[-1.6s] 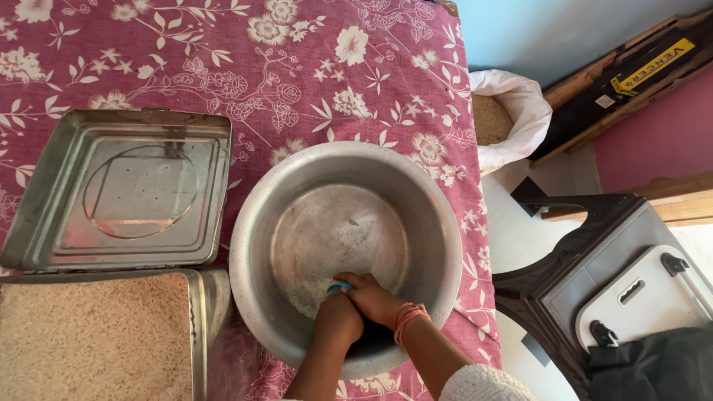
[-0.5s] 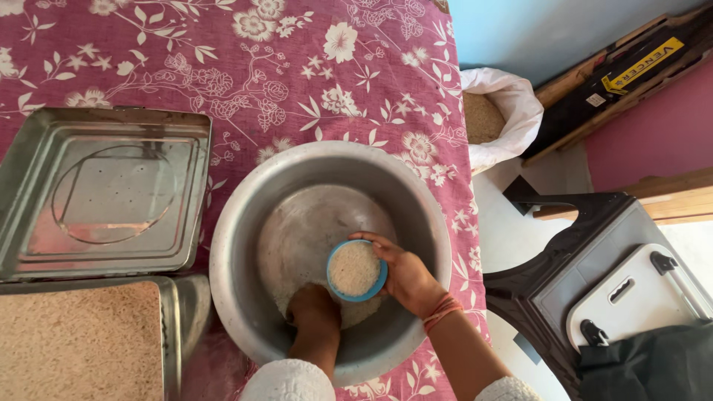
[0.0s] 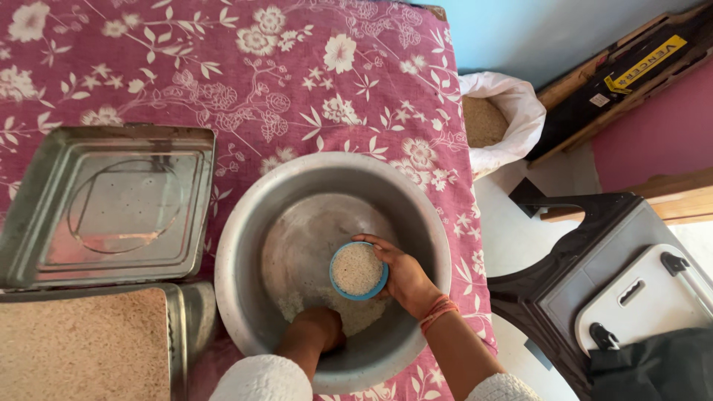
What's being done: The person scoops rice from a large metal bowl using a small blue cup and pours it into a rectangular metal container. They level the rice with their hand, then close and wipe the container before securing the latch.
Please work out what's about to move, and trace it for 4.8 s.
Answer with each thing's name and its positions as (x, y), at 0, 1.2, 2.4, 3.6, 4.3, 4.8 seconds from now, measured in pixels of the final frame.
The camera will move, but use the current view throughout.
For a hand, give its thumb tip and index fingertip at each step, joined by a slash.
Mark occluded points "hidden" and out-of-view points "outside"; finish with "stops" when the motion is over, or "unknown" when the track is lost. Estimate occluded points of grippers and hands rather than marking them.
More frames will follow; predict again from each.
small blue plastic cup: (359, 271) (338, 297) outside outside hidden hidden
left hand: (338, 340)/(327, 340) (309, 298)/(312, 293) outside outside outside outside
right hand: (376, 247)/(353, 239) (356, 289)/(362, 262) outside unknown

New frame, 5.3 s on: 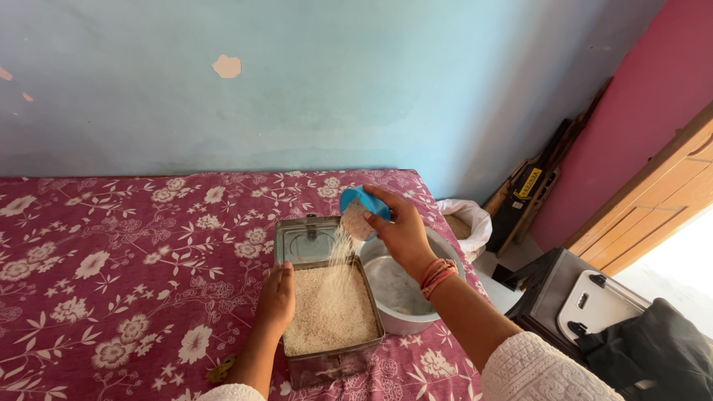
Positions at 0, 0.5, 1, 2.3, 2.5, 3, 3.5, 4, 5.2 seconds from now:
small blue plastic cup: (363, 211) (368, 202) (362, 194) (351, 227) (365, 238) (386, 250) (378, 257) (377, 271) (468, 284)
left hand: (288, 266)/(286, 264) (292, 263)/(288, 261) (287, 265)/(284, 263) (334, 307)/(323, 286) (352, 316)/(330, 286) (364, 296)/(345, 268) (337, 303)/(325, 280) (354, 330)/(343, 317) (384, 295)/(378, 275)
right hand: (365, 217)/(364, 187) (368, 211)/(367, 178) (361, 206)/(360, 173) (353, 245)/(346, 217) (367, 255)/(362, 227) (389, 262)/(389, 237) (382, 267)/(381, 243) (381, 278)/(381, 254) (483, 281)/(481, 270)

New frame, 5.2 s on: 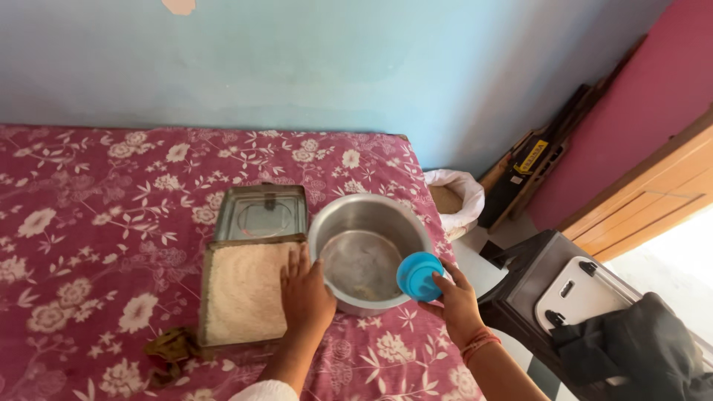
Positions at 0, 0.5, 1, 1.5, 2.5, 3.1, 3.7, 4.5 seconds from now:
small blue plastic cup: (421, 276) (416, 264) (409, 275) (424, 312) (424, 279) (410, 281) (380, 302) (384, 272)
large round metal bowl: (369, 253) (369, 253) (375, 257) (402, 266) (409, 271) (411, 264) (420, 267) (400, 270)
left hand: (323, 283)/(320, 259) (345, 263)/(340, 242) (334, 245)/(321, 215) (362, 232)/(364, 225) (371, 239)/(385, 216) (375, 236)/(388, 211) (385, 243)/(400, 218) (356, 233)/(364, 204)
right hand: (436, 275)/(439, 261) (431, 262)/(430, 254) (423, 268)/(423, 264) (438, 309)/(435, 300) (431, 291)/(426, 263) (418, 295)/(407, 278) (386, 314)/(384, 293) (401, 276)/(390, 273)

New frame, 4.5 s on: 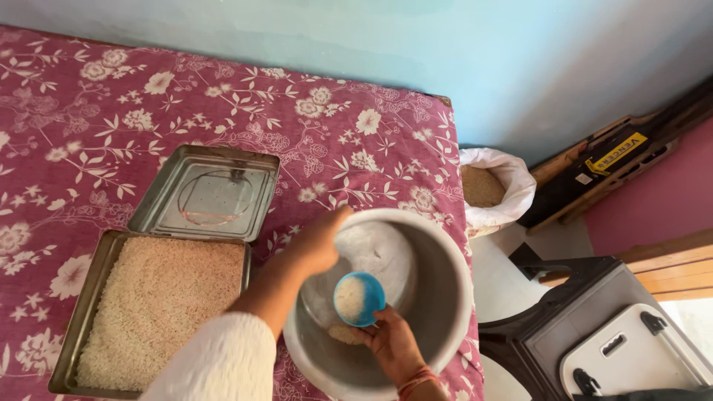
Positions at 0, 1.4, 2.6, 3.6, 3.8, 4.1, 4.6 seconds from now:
small blue plastic cup: (359, 299) (222, 282) (169, 259) (107, 239) (100, 234) (76, 238) (237, 280)
large round metal bowl: (378, 303) (368, 280) stops
left hand: (329, 246)/(349, 208) (134, 308)/(135, 256) (130, 367)/(129, 257) (132, 368)/(134, 256) (133, 368)/(135, 258) (129, 370)/(134, 260) (126, 366)/(132, 258)
right hand: (377, 311)/(366, 301) (215, 309)/(251, 276) (136, 295)/(206, 253) (78, 298)/(140, 224) (74, 301)/(129, 221) (60, 301)/(91, 224) (235, 289)/(276, 261)

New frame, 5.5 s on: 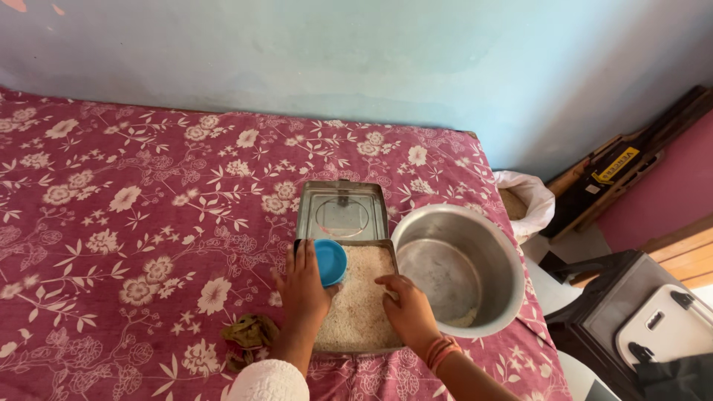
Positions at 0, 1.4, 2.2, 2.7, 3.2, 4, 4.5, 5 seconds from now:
large round metal bowl: (456, 271) (456, 271) (447, 272) (464, 272) (460, 216) (395, 182) (385, 175) (379, 172)
left hand: (340, 286)/(309, 239) (395, 265)/(391, 242) (414, 270)/(380, 246) (415, 233)/(390, 239) (362, 209)/(354, 202) (314, 212)/(299, 200) stops
right hand: (388, 296)/(378, 279) (451, 294)/(441, 280) (506, 284)/(517, 258) (521, 279)/(528, 280) (548, 214)/(556, 212) (487, 228)/(497, 226) (469, 235)/(480, 234) (456, 240)/(462, 238)

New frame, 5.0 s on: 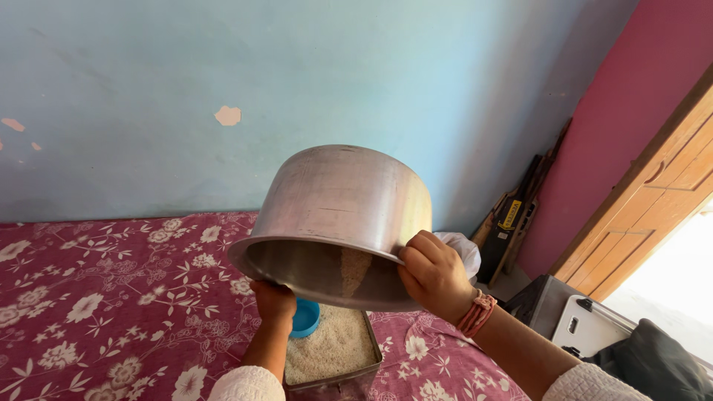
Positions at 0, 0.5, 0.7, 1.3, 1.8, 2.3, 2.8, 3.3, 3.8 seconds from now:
large round metal bowl: (336, 229) (336, 229) (335, 228) (358, 230) (432, 268) (445, 317) (435, 322) (447, 321) (447, 321)
left hand: (284, 278)/(264, 273) (294, 274)/(268, 277) (292, 279)/(270, 280) (302, 286)/(281, 282) (346, 277)/(336, 265) (382, 301)/(372, 299) (386, 299)/(379, 300) (399, 296)/(395, 278) (303, 332)/(291, 318)
right hand: (401, 264)/(404, 260) (398, 269)/(398, 264) (397, 270)/(397, 268) (419, 258)/(418, 251) (501, 256)/(508, 256) (499, 310)/(507, 302) (492, 326)/(494, 312) (468, 318)/(471, 291) (375, 318)/(360, 303)

